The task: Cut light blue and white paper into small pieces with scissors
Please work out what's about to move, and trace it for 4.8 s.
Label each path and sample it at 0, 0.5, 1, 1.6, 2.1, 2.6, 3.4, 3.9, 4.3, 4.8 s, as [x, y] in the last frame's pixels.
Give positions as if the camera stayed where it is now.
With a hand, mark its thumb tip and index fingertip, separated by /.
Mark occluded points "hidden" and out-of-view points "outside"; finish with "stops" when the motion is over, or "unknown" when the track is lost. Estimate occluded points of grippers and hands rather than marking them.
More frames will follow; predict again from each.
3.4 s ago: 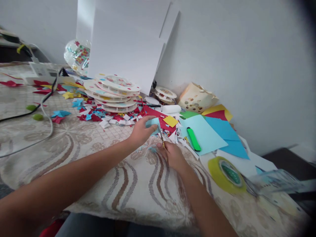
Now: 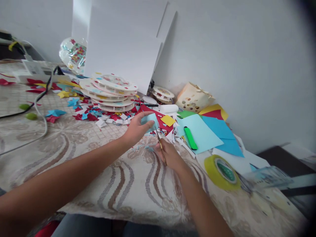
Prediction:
small light blue paper: [151, 121] [152, 124] [151, 123] [151, 124] [152, 125] [151, 124] [150, 124] [149, 120] [146, 115] [151, 121]
left hand: [154, 122]/[153, 114] [155, 125]/[155, 118] [155, 125]/[154, 119] [154, 125]/[152, 119] [154, 125]/[153, 118] [154, 125]/[153, 120] [155, 124]/[153, 119] [152, 120]/[149, 114] [149, 114]/[146, 107] [154, 121]/[152, 114]

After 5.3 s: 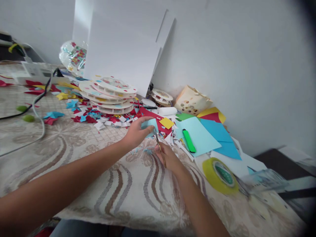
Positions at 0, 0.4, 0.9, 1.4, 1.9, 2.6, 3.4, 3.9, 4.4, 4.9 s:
small light blue paper: [150, 126] [151, 126] [151, 126] [150, 126] [151, 126] [152, 130] [143, 118] [153, 135] [154, 138] [155, 137]
gold-handled scissors: [159, 143] [159, 143] [158, 143] [158, 143] [157, 142] [159, 142] [160, 138] [167, 137] [174, 136] [173, 136]
left hand: [154, 127]/[153, 119] [153, 127]/[152, 119] [153, 127]/[152, 119] [153, 127]/[152, 120] [153, 127]/[152, 121] [154, 130]/[154, 124] [147, 117]/[145, 110] [157, 135]/[156, 131] [156, 137]/[157, 133] [155, 137]/[158, 132]

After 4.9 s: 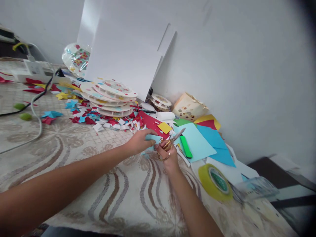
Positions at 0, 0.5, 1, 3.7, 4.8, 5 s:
small light blue paper: [154, 141] [150, 134] [146, 123] [149, 133] stops
gold-handled scissors: [171, 141] [170, 141] [161, 147] [157, 147] stops
left hand: [153, 141]/[157, 136] [151, 133]/[152, 128] [150, 122]/[147, 117] [154, 131]/[151, 128] stops
right hand: [156, 145]/[162, 148] [166, 141]/[160, 148] [157, 148]/[155, 153] [152, 151]/[152, 154] stops

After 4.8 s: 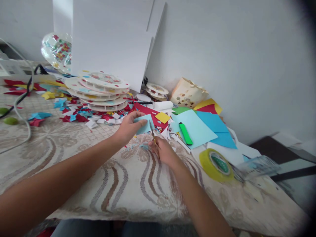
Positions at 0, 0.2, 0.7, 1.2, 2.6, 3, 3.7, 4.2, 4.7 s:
small light blue paper: [144, 124] [144, 124] [144, 123] [143, 124] [140, 116] [141, 116] [144, 121] stops
left hand: [148, 121]/[145, 118] [148, 121]/[145, 118] [148, 121]/[145, 117] [147, 121]/[144, 117] [141, 113]/[134, 113] [143, 113]/[136, 113] [145, 121]/[146, 115] [146, 123]/[147, 118] [146, 122]/[146, 118]

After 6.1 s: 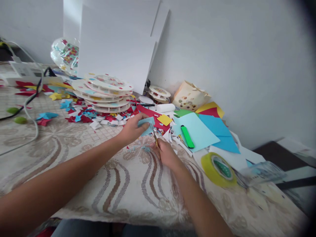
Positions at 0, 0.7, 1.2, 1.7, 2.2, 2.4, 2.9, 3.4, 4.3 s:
left hand: [149, 124]/[148, 122] [149, 124]/[148, 123] [148, 124]/[148, 121] [148, 124]/[148, 121] [146, 118]/[144, 115] [147, 118]/[145, 116] [149, 123]/[148, 122] stops

